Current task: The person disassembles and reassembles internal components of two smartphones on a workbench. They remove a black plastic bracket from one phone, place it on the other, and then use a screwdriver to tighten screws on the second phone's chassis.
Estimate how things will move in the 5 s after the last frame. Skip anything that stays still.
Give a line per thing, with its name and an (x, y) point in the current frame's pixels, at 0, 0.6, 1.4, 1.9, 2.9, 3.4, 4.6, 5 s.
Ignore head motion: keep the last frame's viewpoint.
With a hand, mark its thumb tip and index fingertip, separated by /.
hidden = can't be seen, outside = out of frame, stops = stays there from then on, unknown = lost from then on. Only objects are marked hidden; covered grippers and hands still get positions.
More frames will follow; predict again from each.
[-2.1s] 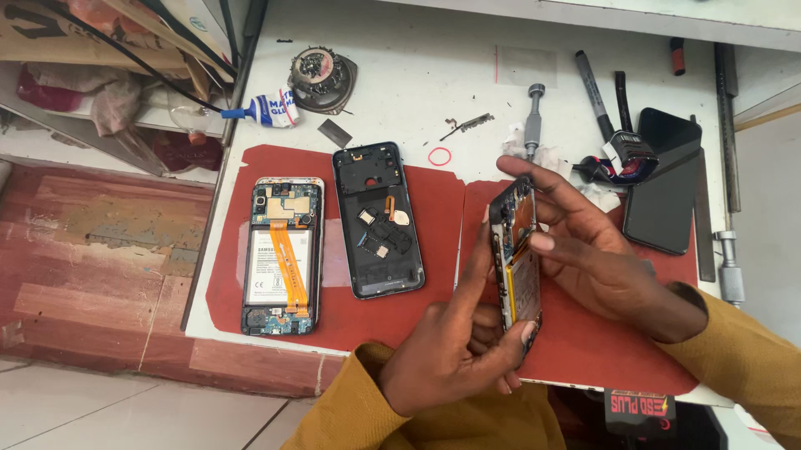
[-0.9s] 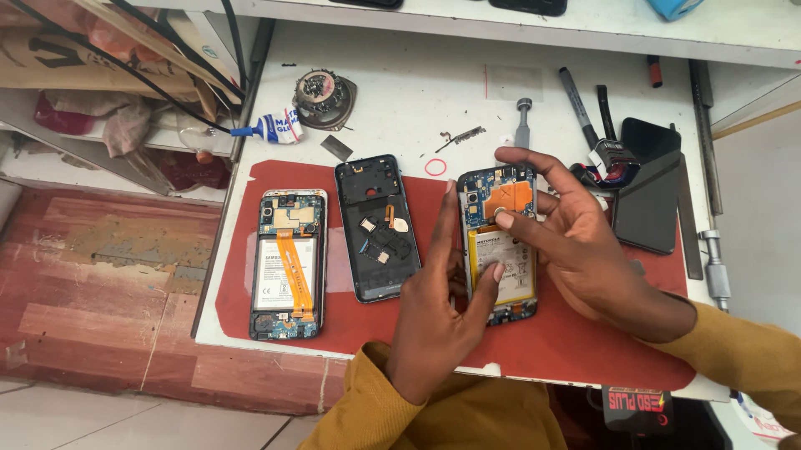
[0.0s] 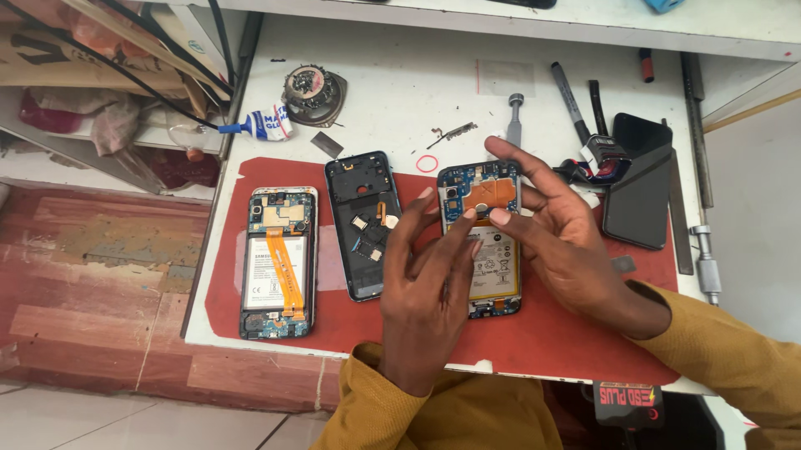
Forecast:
left hand: (470, 250)/(470, 212) (485, 251)/(465, 202) (489, 255)/(462, 210) (482, 257)/(457, 207) (491, 261)/(469, 211) (468, 245)/(434, 192) (460, 245)/(432, 195) (462, 246)/(432, 196)
right hand: (496, 216)/(493, 142) (493, 215)/(501, 146) (488, 221)/(498, 159) (491, 219)/(482, 155) (486, 220)/(483, 169) (498, 214)/(478, 164) (499, 214)/(473, 148) (497, 213)/(471, 158)

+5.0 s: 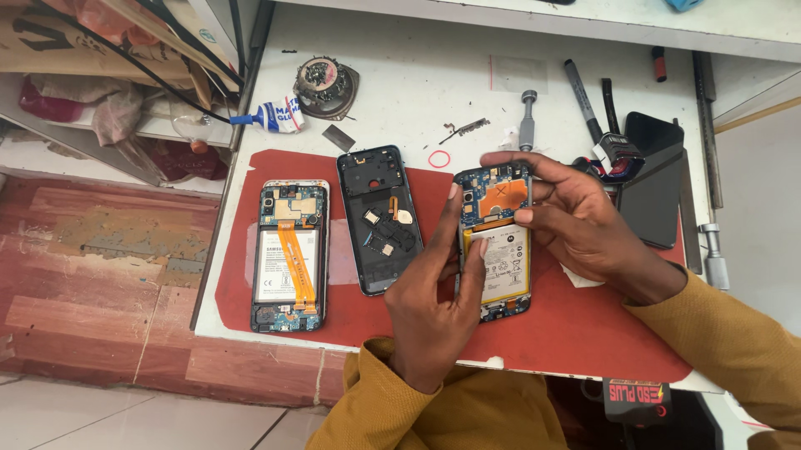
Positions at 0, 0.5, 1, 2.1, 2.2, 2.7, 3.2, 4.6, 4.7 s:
opened Motorola phone with yellow-edged battery: (494, 241) (492, 241) (485, 251) (477, 257) (478, 256) (484, 255) stops
wide black plastic motherboard bracket: (372, 169) (372, 169) (372, 169) (373, 153) (389, 154) (469, 207) (465, 279) (423, 280) (423, 279)
left hand: (482, 245)/(453, 194) (425, 261)/(397, 217) (348, 213)/(344, 176) (351, 186)/(341, 165) (356, 191)/(352, 165) (479, 260)/(436, 186) (465, 307)/(454, 260) (416, 310)/(410, 284) (415, 308)/(410, 281)
right hand: (516, 213)/(491, 157) (509, 210)/(488, 154) (484, 231)/(486, 174) (487, 217)/(476, 183) (487, 213)/(477, 182) (500, 212)/(486, 174) (483, 251)/(465, 242) (384, 213)/(389, 189) (392, 208)/(392, 184)

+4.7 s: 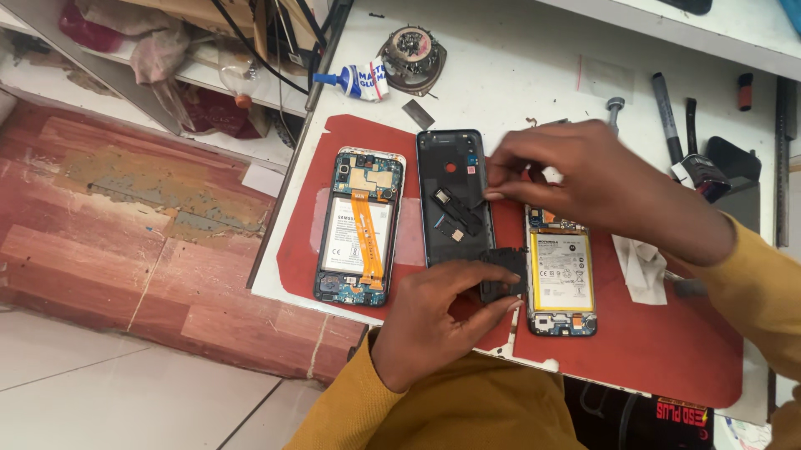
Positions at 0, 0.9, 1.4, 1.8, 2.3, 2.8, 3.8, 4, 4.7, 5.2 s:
wide black plastic motherboard bracket: (503, 275) (505, 273) (510, 272) (507, 271) (507, 271) (505, 271) (508, 271) (507, 271) (526, 253) (528, 206)
round fingerprint sensor with orange flex cable: (486, 200) (576, 209) (562, 228) (554, 230) (547, 232) (545, 231) (545, 230) (548, 231) (559, 230) (551, 233)
left hand: (512, 303)/(507, 276) (515, 302)/(509, 274) (517, 305)/(512, 274) (517, 302)/(510, 274) (517, 301)/(511, 272) (515, 302)/(511, 273) (516, 301)/(512, 274) (516, 300)/(510, 271) (529, 288)/(528, 244) (537, 234)/(538, 197)
right hand: (496, 199)/(498, 175) (599, 219)/(595, 182) (588, 242)/(582, 213) (570, 247)/(565, 218) (568, 244)/(560, 224) (560, 248)/(559, 224) (572, 266)/(552, 248) (560, 266)/(555, 228) (562, 253)/(575, 215) (562, 251)/(565, 220)

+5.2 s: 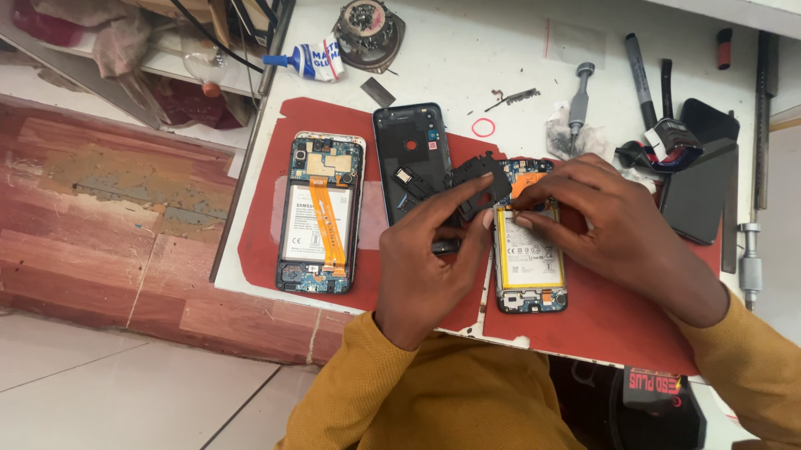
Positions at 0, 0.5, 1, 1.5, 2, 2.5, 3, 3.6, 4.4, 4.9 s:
wide black plastic motherboard bracket: (479, 185) (471, 184) (470, 183) (470, 185) (468, 183) (516, 173) (543, 157) (545, 168) (535, 182) (532, 180)
round fingerprint sensor with orange flex cable: (517, 210) (513, 211) (514, 206) (519, 205) (521, 199) (531, 200) stops
left hand: (489, 214)/(489, 175) (479, 211)/(478, 173) (480, 212)/(479, 174) (480, 212)/(478, 176) (478, 210)/(478, 173) (516, 205)/(507, 132) (533, 217)/(525, 182) (523, 220)/(528, 181) (502, 216)/(504, 177) (508, 217)/(503, 185)
right hand: (525, 229)/(529, 196) (516, 235)/(526, 199) (517, 225)/(522, 198) (520, 200)/(524, 182) (532, 195)/(517, 178) (549, 163)/(530, 156) (575, 162)/(576, 160) (575, 179)/(569, 152) (557, 178)/(558, 148) (553, 181)/(556, 154)

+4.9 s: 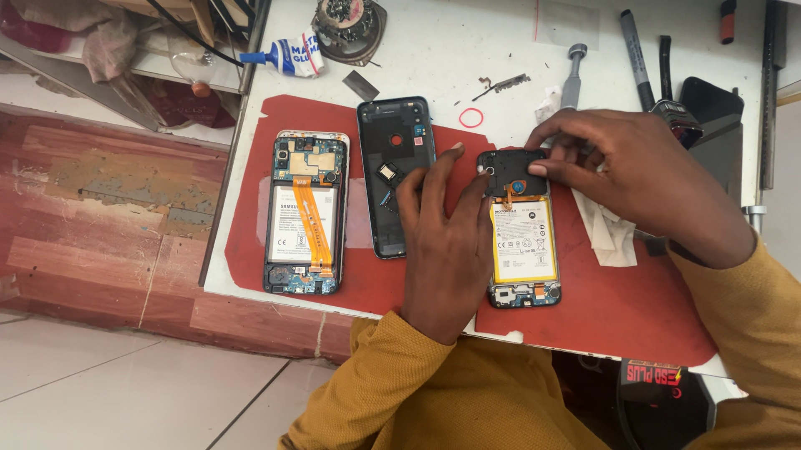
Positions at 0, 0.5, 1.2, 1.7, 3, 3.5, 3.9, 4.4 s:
opened Motorola phone with yellow-edged battery: (519, 229) (518, 229) (539, 237) (543, 245) (528, 244) (524, 241) (513, 224) (513, 230)
wide black plastic motherboard bracket: (513, 171) (510, 174) (555, 191) (563, 205) (539, 199) (531, 189) (519, 168) (521, 177)
left hand: (489, 211)/(482, 178) (530, 296)/(536, 243) (511, 198)/(508, 155) (509, 210)/(517, 180) (490, 221)/(482, 171) (488, 224)/(473, 166) (502, 265)/(499, 229) (502, 273)/(500, 237)
right hand: (536, 170)/(539, 142) (535, 173)/(538, 145) (571, 190)/(571, 161) (578, 210)/(575, 171) (567, 211)/(529, 164) (552, 196)/(516, 163) (543, 185)/(519, 142) (532, 187)/(517, 146)

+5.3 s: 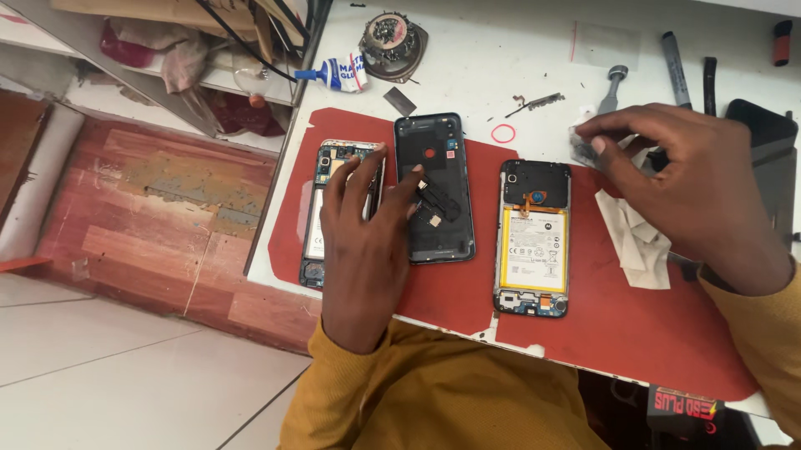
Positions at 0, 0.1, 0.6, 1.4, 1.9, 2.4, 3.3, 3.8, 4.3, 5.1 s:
narrow black plastic speaker bracket: (438, 200) (438, 200) (455, 185) (482, 216) (502, 178) (538, 154) (538, 308) (535, 309) (529, 306) (541, 310)
left hand: (403, 210)/(416, 170) (402, 206)/(423, 169) (413, 193)/(429, 175) (455, 219)/(454, 203) (402, 201)/(414, 176) (423, 198)/(432, 177) (503, 319)/(505, 290) (492, 319)/(493, 279) (440, 306)/(434, 289) (482, 329)/(506, 308)
right hand: (603, 147)/(593, 127) (587, 152)/(581, 133) (527, 218)/(519, 175) (510, 219)/(496, 222) (544, 189)/(533, 182) (589, 166)/(577, 152) (578, 330)/(583, 299) (572, 325)/(576, 299) (553, 318)/(559, 289) (561, 331)/(568, 295)

